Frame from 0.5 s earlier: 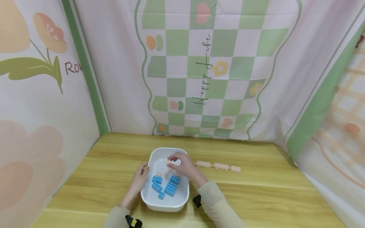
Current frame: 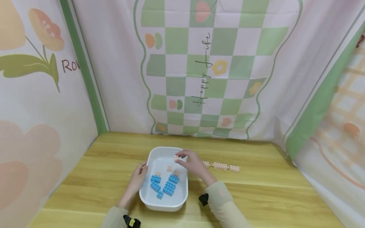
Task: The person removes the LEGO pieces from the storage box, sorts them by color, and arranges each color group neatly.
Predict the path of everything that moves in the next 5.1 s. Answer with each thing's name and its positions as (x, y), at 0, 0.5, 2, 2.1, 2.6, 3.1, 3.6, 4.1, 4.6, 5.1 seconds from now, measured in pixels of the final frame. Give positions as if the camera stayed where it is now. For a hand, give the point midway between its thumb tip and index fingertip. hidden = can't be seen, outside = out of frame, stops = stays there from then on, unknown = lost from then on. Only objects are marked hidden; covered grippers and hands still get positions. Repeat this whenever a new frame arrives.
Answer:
small pink LEGO brick: (176, 157) (195, 155) (243, 164) (245, 165) (247, 167) (245, 170) stops
right hand: (183, 158) (201, 155) (251, 163) (253, 165) (254, 168) (253, 171) (252, 171) (254, 165) (237, 153) (205, 151)

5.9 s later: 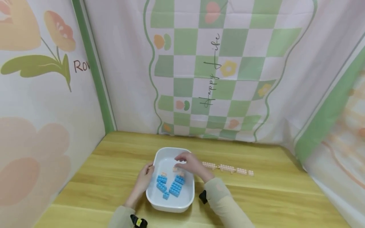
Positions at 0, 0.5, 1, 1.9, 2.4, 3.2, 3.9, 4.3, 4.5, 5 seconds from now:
small pink LEGO brick: (175, 170) (175, 170) (175, 169) (171, 166) (171, 160) (184, 160) (196, 159) (203, 159) (207, 158) (223, 158)
right hand: (182, 163) (179, 165) (182, 168) (178, 167) (178, 161) (191, 161) (203, 160) (211, 160) (216, 158) (231, 158)

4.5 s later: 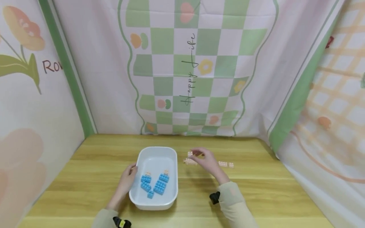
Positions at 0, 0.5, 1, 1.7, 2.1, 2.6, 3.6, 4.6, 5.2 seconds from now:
small pink LEGO brick: (190, 154) (205, 152) (221, 152) (235, 159) (239, 161) (239, 165) stops
right hand: (198, 154) (212, 152) (228, 152) (242, 158) (247, 162) (247, 166) (247, 168) (246, 165) (231, 151)

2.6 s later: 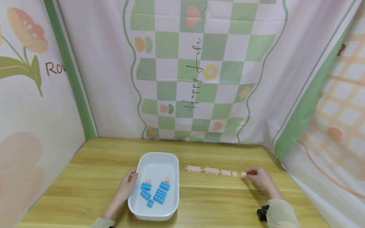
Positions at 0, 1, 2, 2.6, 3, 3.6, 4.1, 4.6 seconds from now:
right hand: (252, 175) (251, 178) (251, 174) (235, 159) (217, 155) (185, 156) (168, 165) (162, 172)

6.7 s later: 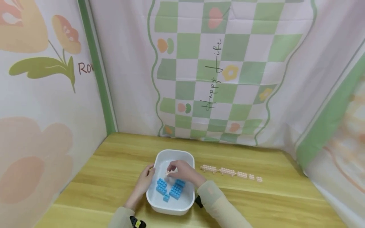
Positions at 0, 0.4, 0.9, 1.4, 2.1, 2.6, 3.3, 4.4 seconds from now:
small pink LEGO brick: (168, 173) (181, 160) (217, 156) (241, 162) (259, 168) (266, 173) (269, 175) (267, 179)
right hand: (175, 174) (188, 162) (225, 156) (249, 162) (268, 168) (274, 172) (277, 176) (276, 180)

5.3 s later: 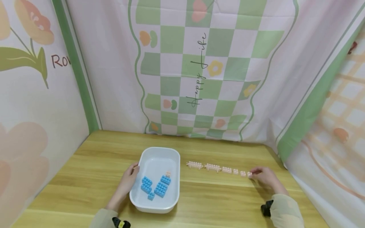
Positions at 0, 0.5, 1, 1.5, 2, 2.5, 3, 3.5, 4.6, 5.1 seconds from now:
right hand: (257, 174) (258, 174) (259, 169) (247, 160) (229, 154) (212, 152) (196, 155) (181, 161) (174, 173) (175, 174)

